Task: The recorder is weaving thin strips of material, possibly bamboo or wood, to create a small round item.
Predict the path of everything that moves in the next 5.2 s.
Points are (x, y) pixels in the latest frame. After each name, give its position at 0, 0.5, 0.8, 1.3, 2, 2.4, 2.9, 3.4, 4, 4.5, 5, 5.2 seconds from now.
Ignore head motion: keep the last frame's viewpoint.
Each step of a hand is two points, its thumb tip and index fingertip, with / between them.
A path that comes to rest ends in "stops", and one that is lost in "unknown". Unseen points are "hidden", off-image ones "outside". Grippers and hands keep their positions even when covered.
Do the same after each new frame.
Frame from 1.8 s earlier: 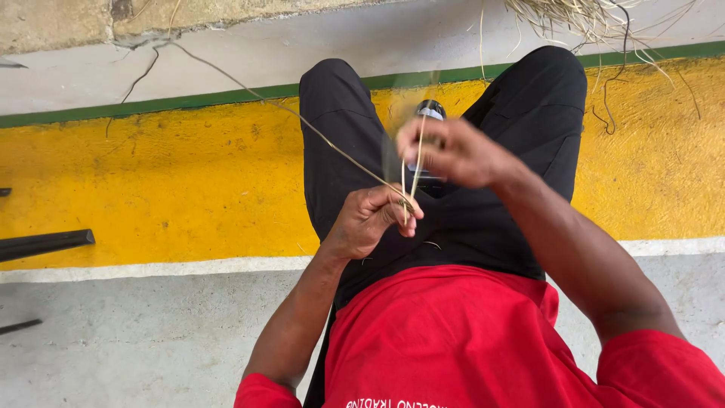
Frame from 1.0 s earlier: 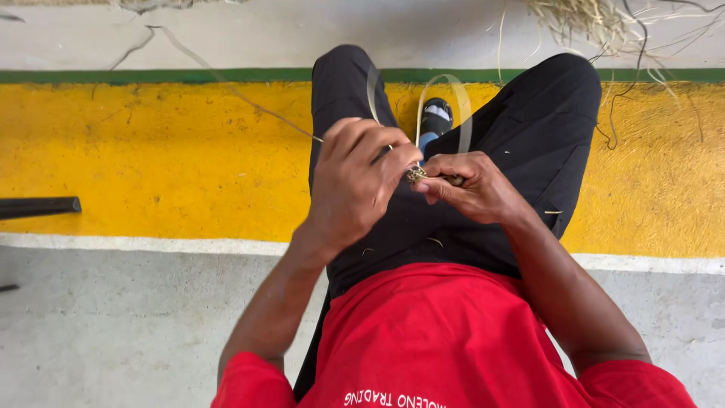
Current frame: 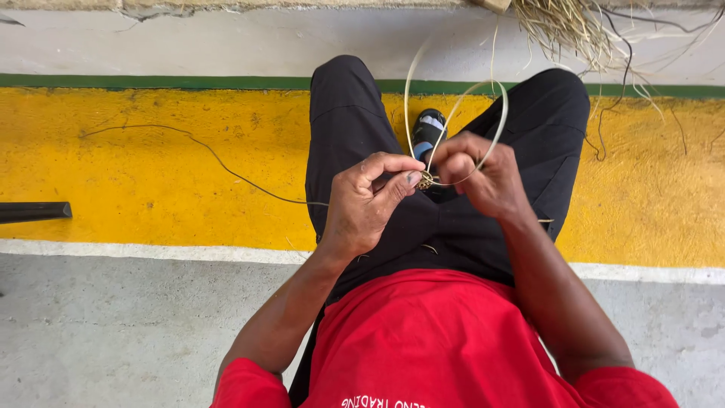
small round woven piece with trailing strips: (424, 180) (432, 205) (442, 211) (453, 204) (425, 175) (420, 181) (408, 175) (405, 173) (387, 159) (392, 161) stops
wooden-handled awl: hidden hidden hidden hidden (488, 170) (474, 186) (457, 180) (450, 183) (429, 201) (425, 188) (420, 184) (419, 183)
left hand: (416, 176)/(419, 168) (427, 200)/(438, 189) (430, 206)/(442, 196) (438, 195)/(450, 187) (417, 168)/(420, 160) (412, 174)/(416, 168) (405, 165)/(405, 144) (406, 183)/(410, 164) (389, 168)/(390, 157) (393, 172)/(393, 155) stops
right hand: (439, 164)/(435, 165) (439, 189)/(441, 175) (428, 157)/(428, 174) (435, 145)/(434, 167) (448, 157)/(441, 149) (432, 178)/(430, 169) (419, 182)/(415, 186) (419, 175)/(413, 179) (418, 217)/(417, 174) (413, 199)/(408, 167) (412, 195)/(407, 164) (414, 190)/(407, 158)

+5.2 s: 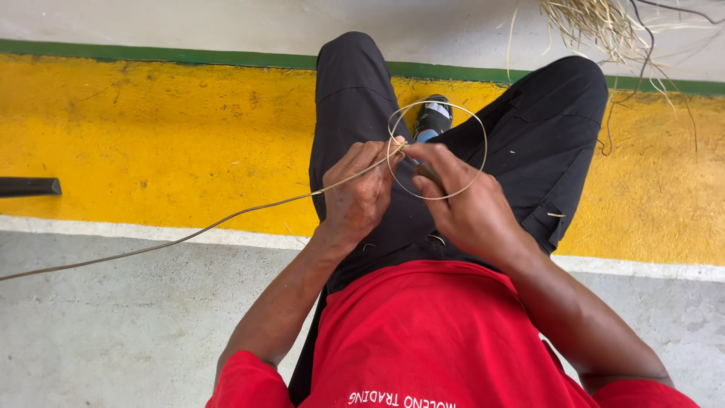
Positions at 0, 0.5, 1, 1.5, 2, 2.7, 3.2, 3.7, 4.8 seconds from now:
small round woven piece with trailing strips: (402, 145) (414, 150) (406, 145) (414, 140) (416, 145) (420, 156) (416, 155) stops
wooden-handled awl: (426, 171) (440, 167) (452, 164) (463, 161) (494, 157) (474, 158) (473, 158) (471, 155) hidden
left hand: (399, 157)/(400, 136) (414, 156)/(417, 148) (407, 150)/(414, 151) (411, 148)/(424, 142) (412, 151)/(424, 148) (423, 162)/(430, 159) (420, 163)/(427, 155) (420, 164)/(427, 154) (408, 160)/(419, 166)
right hand: (420, 179)/(415, 145) (429, 114)/(433, 102) outside (429, 160)/(424, 154) (452, 143)/(453, 138) (432, 152)/(433, 145) (428, 159)/(432, 149) (428, 154)/(430, 146) (488, 97)/(495, 83)

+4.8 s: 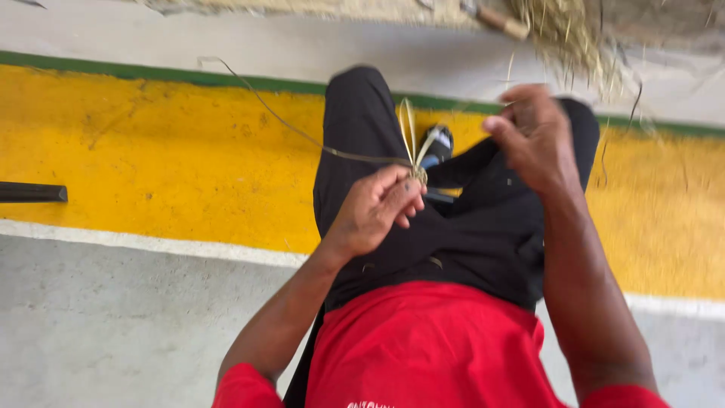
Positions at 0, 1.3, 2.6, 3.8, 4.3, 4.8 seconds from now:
small round woven piece with trailing strips: (418, 176) (419, 176) (459, 212) (406, 184) (397, 166) (386, 165)
wooden-handled awl: hidden hidden hidden (448, 185) (438, 183) (425, 189)
left hand: (412, 181)/(422, 188) (411, 175)/(415, 165) (451, 207)/(458, 195) (408, 176)/(417, 153) (402, 179)/(402, 165) (390, 172)/(394, 163)
right hand: (488, 125)/(494, 112) (423, 187)/(424, 193) (455, 84)/(454, 114) (416, 181)/(415, 184) (409, 179)/(405, 174) (417, 204)/(418, 171)

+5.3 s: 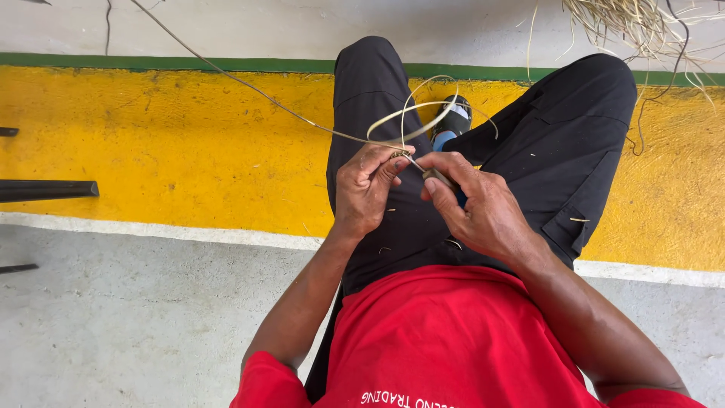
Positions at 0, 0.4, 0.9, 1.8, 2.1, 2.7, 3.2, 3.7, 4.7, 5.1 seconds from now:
small round woven piece with trailing strips: (400, 153) (402, 156) (410, 156) (412, 158) (415, 159) (417, 163) (417, 162) (416, 162) (416, 171) (417, 175)
wooden-handled awl: (435, 178) (437, 181) (449, 121) (499, 153) (508, 143) (505, 143) (476, 167) (484, 162) (471, 143) (463, 144)
left hand: (405, 162)/(409, 150) (408, 162)/(411, 148) (412, 162)/(424, 156) (412, 164)/(425, 164) (414, 165)/(427, 166) (416, 168)/(430, 170) (418, 168)/(429, 165) (415, 168)/(428, 168) (413, 175)/(425, 182) (412, 183)/(426, 190)
right hand: (428, 186)/(422, 161) (429, 181)/(420, 159) (416, 115)/(414, 115) (461, 142)/(469, 130) (475, 137)/(480, 128) (475, 131)/(481, 123) (444, 157)/(446, 150) (450, 148)/(454, 143) (438, 153)/(430, 149) (454, 91)/(453, 92)

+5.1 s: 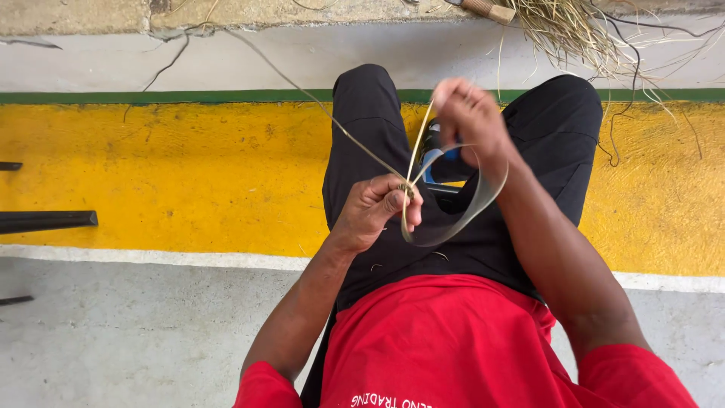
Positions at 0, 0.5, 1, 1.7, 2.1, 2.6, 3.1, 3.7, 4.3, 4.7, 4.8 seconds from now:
small round woven piece with trailing strips: (407, 188) (398, 152) (395, 167) (391, 160) (377, 140) (378, 132) (375, 149) (378, 144) (398, 164) (451, 200) (442, 198)
wooden-handled awl: (450, 158) (440, 159) (437, 164) (434, 171) (422, 151) (420, 147) (397, 125) (401, 121) hidden hidden hidden
left hand: (402, 196)/(416, 203) (392, 155)/(393, 165) (375, 172)/(368, 173) (383, 156)/(360, 157) (364, 137)/(366, 129) (366, 138)/(365, 128) (372, 155)/(374, 148) (375, 150)/(376, 148) (392, 163)/(400, 152) (438, 197)/(448, 190) (434, 190)/(444, 183)
right hand: (439, 109)/(438, 110) (406, 161)/(405, 154) (409, 171)/(406, 158) (400, 166)/(398, 164) (389, 144)/(385, 143) (386, 139)/(383, 140) (382, 130)/(380, 123) (375, 122)/(379, 121) (405, 135)/(403, 128) (441, 73)/(443, 94) (441, 106)/(436, 131)

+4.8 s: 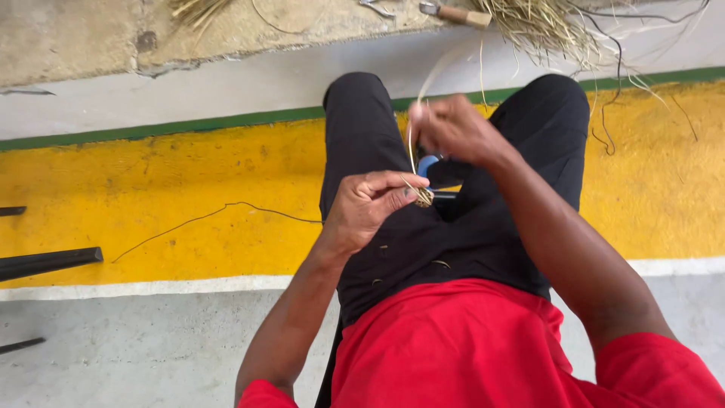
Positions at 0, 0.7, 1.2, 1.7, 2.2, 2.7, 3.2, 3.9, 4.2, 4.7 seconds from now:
small round woven piece with trailing strips: (423, 197) (407, 172) (431, 161) (412, 161) (393, 168) (396, 176) (391, 172) (401, 180) (394, 175) (393, 179)
wooden-handled awl: hidden (430, 80) (475, 170) (451, 181) (426, 192) (420, 192) (426, 193) (438, 200) (430, 192) (426, 199)
left hand: (413, 191)/(423, 182) (407, 166)/(416, 160) (420, 148)/(407, 135) (410, 170)/(411, 160) (399, 171)/(396, 167) (398, 179)/(397, 169) (401, 175)/(399, 164) (404, 185)/(405, 174) (402, 180)/(400, 167) (401, 184)/(398, 170)
right hand: (412, 106)/(413, 131) (411, 87)/(427, 115) (438, 166)/(435, 174) (431, 184)/(427, 193) (432, 209)/(419, 175) (433, 215)/(425, 179) (424, 203)/(411, 171) (430, 216)/(414, 182) (422, 209)/(408, 176) (428, 212)/(408, 179)

